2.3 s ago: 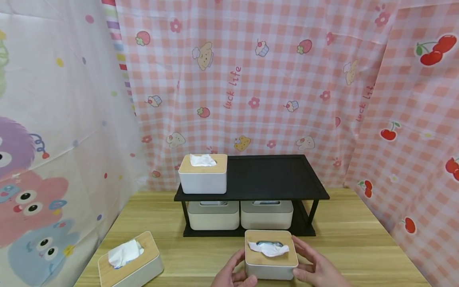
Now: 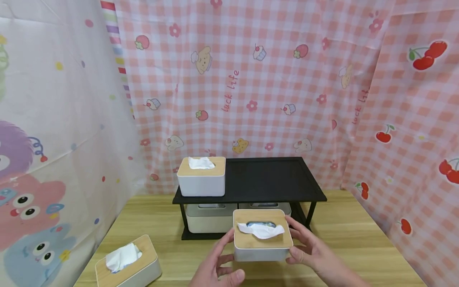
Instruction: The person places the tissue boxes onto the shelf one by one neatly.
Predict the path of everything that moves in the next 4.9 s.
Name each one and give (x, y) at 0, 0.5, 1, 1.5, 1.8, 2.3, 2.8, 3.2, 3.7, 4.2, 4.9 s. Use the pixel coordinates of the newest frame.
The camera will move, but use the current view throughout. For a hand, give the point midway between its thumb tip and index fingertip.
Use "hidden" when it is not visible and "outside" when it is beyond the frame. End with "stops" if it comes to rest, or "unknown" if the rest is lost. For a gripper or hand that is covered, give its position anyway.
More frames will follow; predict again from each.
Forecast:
white tissue box with wooden lid: (263, 234) (263, 216) (260, 202) (256, 189) (255, 186) (254, 184) (253, 181) (253, 178) stops
left hand: (238, 239) (238, 226) (237, 201) (234, 192) (235, 193) (236, 194) (237, 195) (241, 194) (242, 194) (242, 196) (228, 213)
right hand: (283, 226) (285, 210) (281, 192) (277, 189) (276, 188) (276, 190) (276, 190) (275, 188) (272, 187) (273, 187) (271, 195)

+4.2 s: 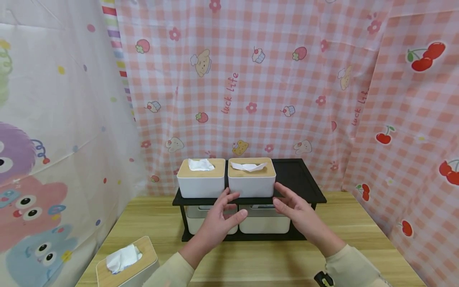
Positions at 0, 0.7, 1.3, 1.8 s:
left hand: (241, 197) (227, 214) (212, 229) (205, 228)
right hand: (272, 189) (270, 197) (261, 211) (254, 217)

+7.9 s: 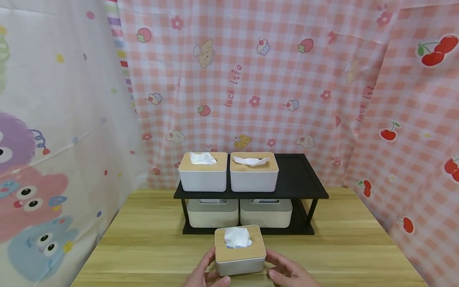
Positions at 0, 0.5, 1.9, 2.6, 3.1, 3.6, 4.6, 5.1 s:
white tissue box with wooden lid: (240, 250) (252, 251) (251, 251) (252, 250) (251, 251) (253, 248) (261, 242) (268, 238)
left hand: (221, 253) (233, 254) (230, 244) (230, 245) (231, 245) (231, 242) (237, 238) (244, 234)
right hand: (264, 252) (275, 253) (273, 243) (273, 242) (273, 244) (274, 243) (283, 238) (290, 233)

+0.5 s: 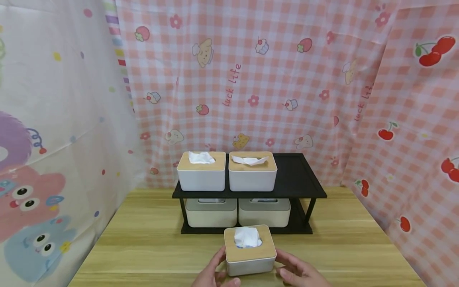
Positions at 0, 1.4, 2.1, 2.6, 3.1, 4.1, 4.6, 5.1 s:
white tissue box with wooden lid: (250, 250) (250, 250) (250, 249) (250, 250) (251, 248) (259, 242) (267, 237) (277, 231)
left hand: (231, 254) (228, 243) (229, 245) (229, 245) (230, 242) (236, 238) (243, 234) (252, 229)
right hand: (274, 252) (272, 243) (272, 242) (271, 243) (272, 243) (281, 237) (289, 233) (300, 228)

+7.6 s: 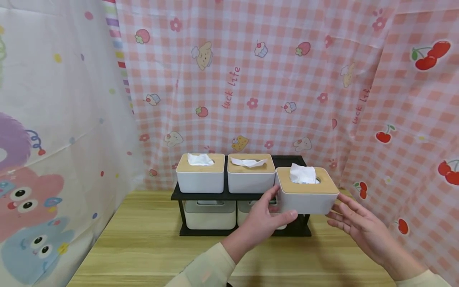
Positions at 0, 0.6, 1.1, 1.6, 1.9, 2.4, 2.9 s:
white tissue box with wooden lid: (306, 191) (305, 186) (301, 181) (299, 178) (297, 175) stops
right hand: (331, 198) (329, 193) (324, 189) (320, 187) (318, 186) stops

